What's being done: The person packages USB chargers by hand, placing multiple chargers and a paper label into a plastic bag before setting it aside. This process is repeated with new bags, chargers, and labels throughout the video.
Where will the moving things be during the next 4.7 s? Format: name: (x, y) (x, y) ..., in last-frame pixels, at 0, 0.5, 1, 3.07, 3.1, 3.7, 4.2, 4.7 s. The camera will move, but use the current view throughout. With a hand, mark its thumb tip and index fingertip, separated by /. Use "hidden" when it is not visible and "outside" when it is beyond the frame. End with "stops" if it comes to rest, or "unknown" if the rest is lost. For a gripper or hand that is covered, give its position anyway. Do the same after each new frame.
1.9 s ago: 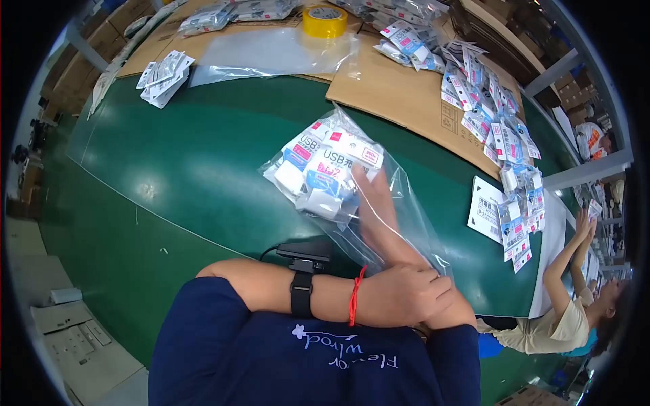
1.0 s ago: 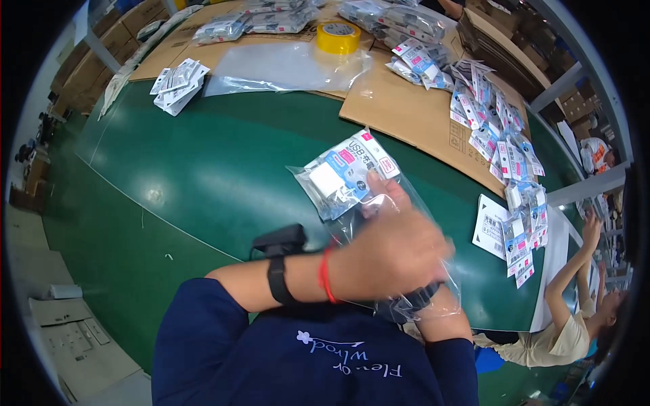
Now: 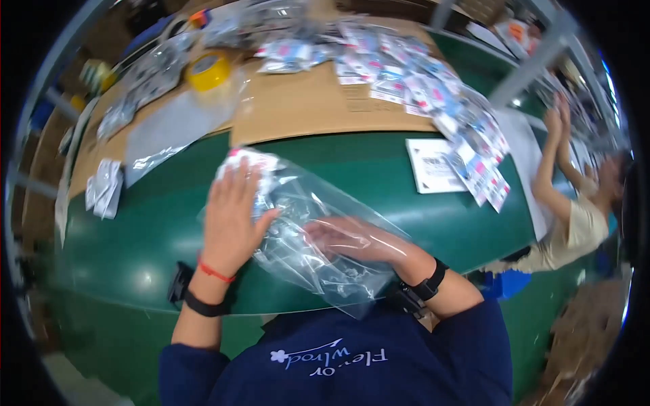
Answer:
bunch of packaged USB chargers: (244, 183) (233, 193) stops
bunch of packaged USB chargers: hidden hidden hidden (330, 165) (329, 164) (306, 235) (283, 219) (301, 206)
left hand: (275, 211)/(255, 167) (346, 263)/(358, 221) (355, 264)/(362, 227) (331, 192)/(332, 170) (329, 194)/(330, 170) (265, 203)/(287, 175) (240, 199)/(254, 165) (249, 170)/(274, 138)
right hand: (318, 245)/(304, 231) (493, 111)/(510, 107) (421, 83)/(425, 78) (392, 147)/(391, 105) (399, 145)/(403, 102) (332, 257)/(300, 253) (406, 125)/(410, 101) (341, 260)/(297, 240)

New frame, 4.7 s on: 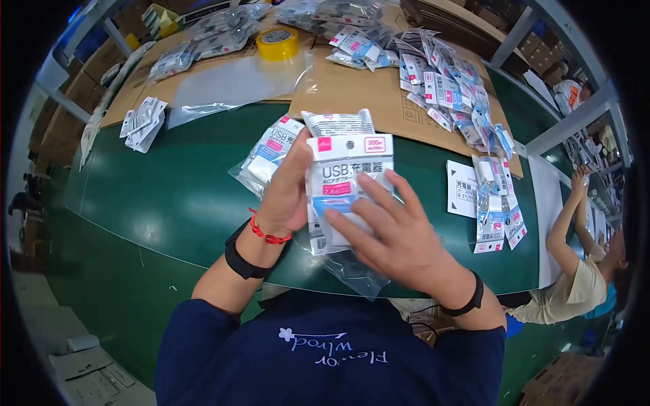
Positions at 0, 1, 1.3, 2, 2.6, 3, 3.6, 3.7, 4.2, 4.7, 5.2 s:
clear plastic bag: (310, 208) (335, 202) (336, 206) (343, 209) (336, 203) (334, 208) (333, 198) (328, 201) (334, 203) (333, 210) (333, 210)
bunch of packaged USB chargers: (347, 183) (488, 224) (491, 232) (453, 286) (421, 273) (399, 240) (355, 212) (345, 211) (327, 193) (317, 192) (317, 192)
left hand: (311, 134)/(337, 116) (399, 262)/(390, 237) (393, 257)/(387, 245) (392, 254)/(386, 251) (395, 257)/(393, 252) (382, 306)/(381, 303) (407, 297)/(411, 309) (401, 295)/(406, 307) (402, 304)/(403, 316) (378, 248)/(394, 250) (406, 243)/(418, 243)
right hand: (366, 247)/(336, 212) (507, 220)/(498, 209) (506, 230)/(498, 216) (462, 282)/(455, 269) (421, 261)/(413, 250) (406, 237)/(397, 229) (370, 205)/(367, 193) (374, 212)/(368, 205) (339, 214)/(338, 208) (486, 216)/(513, 203) (481, 238)/(496, 213)

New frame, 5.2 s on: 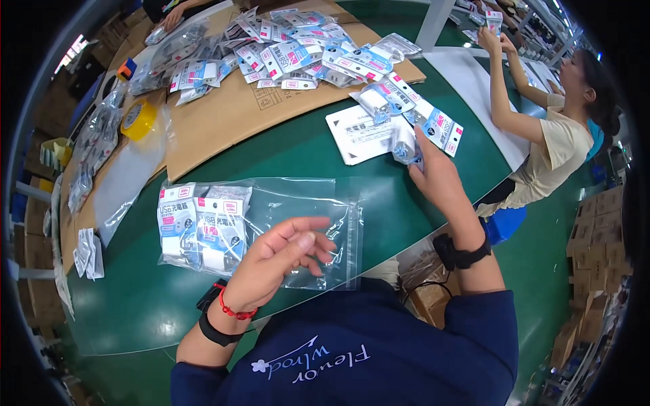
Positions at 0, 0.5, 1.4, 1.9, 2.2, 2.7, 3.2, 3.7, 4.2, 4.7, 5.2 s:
clear plastic bag: (262, 228) (262, 228) (262, 228) (262, 228) (262, 228) (259, 227) (249, 225) (257, 225) (256, 226) (248, 226) (243, 227)
bunch of packaged USB chargers: (406, 142) (299, 194) (320, 196) (305, 217) (386, 180) (376, 246) (283, 231) (262, 227) (256, 229) (242, 224) (234, 226)
left hand: (306, 236)/(327, 224) (285, 233)/(292, 208) (309, 225)/(283, 186) (296, 217)/(283, 190) (314, 244)/(303, 228) (327, 253)/(317, 252) (331, 275)/(327, 269) (345, 289)/(345, 278) (346, 289)/(349, 275) (337, 285)/(338, 268) (340, 283)/(339, 264)
right hand: (414, 167)/(416, 133) (430, 112)/(439, 85) (352, 181)/(326, 158) (316, 204)/(312, 171) (402, 158)/(394, 147) (361, 230)/(352, 220) (277, 216)/(269, 208) (263, 205)/(258, 202) (263, 220)/(261, 223) (254, 209)/(252, 218) (243, 215)/(245, 217)

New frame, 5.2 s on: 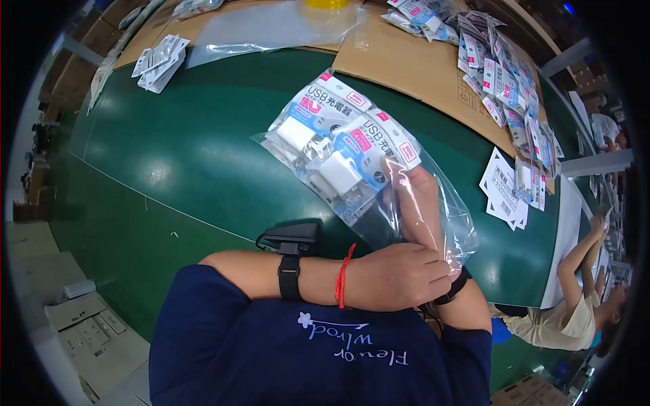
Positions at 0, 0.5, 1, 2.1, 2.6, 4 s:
clear plastic bag: (371, 173) (374, 171) (379, 175) (378, 160) (371, 152) (384, 165)
bunch of packaged USB chargers: (313, 122) (313, 122) (310, 121) (323, 107) (304, 95) (304, 95)
bunch of packaged USB chargers: (366, 164) (360, 163) (349, 157) (360, 141) (369, 135) (360, 146)
left hand: (425, 292)/(441, 279) (436, 287)/(448, 278) (319, 113)/(309, 85) (312, 73)/(323, 72) (353, 110)/(342, 67) (381, 140)/(392, 103)
right hand: (387, 166)/(380, 166) (395, 160)/(386, 166) (397, 143)/(384, 145) (398, 141)/(394, 129) (407, 144)/(406, 126) (509, 202)/(511, 193)

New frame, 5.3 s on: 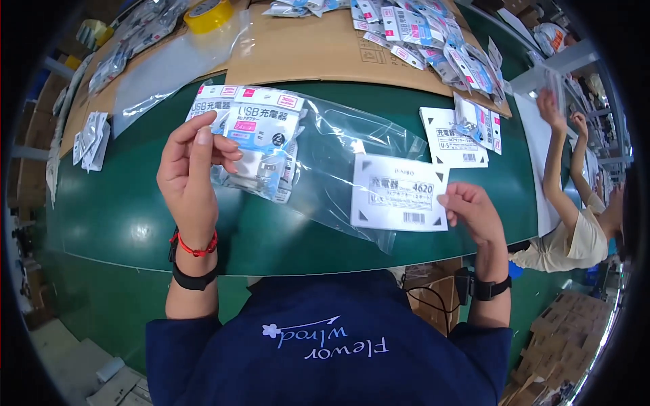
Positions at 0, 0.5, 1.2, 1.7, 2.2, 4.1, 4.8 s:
clear plastic bag: (305, 157) (294, 155) (298, 145) (299, 140) (300, 142) (333, 160) (333, 156)
white printed paper label: (399, 193) (322, 136) (265, 126) (250, 121) (239, 120) (251, 120) (251, 120)
right hand: (441, 199)/(441, 202) (372, 147)/(368, 149) (326, 132)/(320, 137) (316, 119)/(312, 121) (310, 121)/(307, 123) (545, 238)/(543, 229) (494, 263)/(498, 259)

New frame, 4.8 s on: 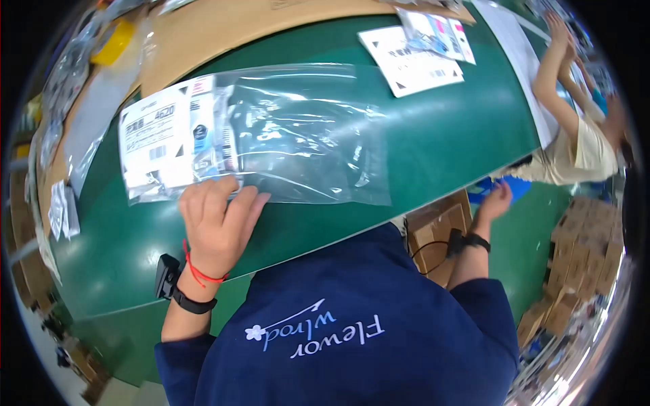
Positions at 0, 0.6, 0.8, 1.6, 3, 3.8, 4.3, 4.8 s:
clear plastic bag: (254, 134) (226, 185) (220, 182) (230, 181) (202, 185) (223, 185) (214, 197) (168, 172)
bunch of packaged USB chargers: (211, 132) (215, 174) (210, 171) (212, 170) (207, 175) (214, 182) (220, 197) (201, 185)
white printed paper label: (157, 134) (160, 158) (155, 161) (153, 160) (143, 177) (166, 155) (167, 163) (162, 147)
left hand: (255, 200)/(248, 188) (231, 245)/(226, 242) (224, 254)/(216, 250) (295, 231)/(285, 219) (271, 248)/(254, 244) (219, 253)/(206, 245) (232, 246)/(228, 232) (130, 210)/(147, 201)
right hand: (499, 188)/(502, 182) (330, 107)/(314, 84) (284, 142)/(264, 118) (387, 213)/(362, 209) (287, 214)/(242, 203) (274, 129)/(253, 113) (276, 195)/(247, 199) (177, 110)/(183, 128)

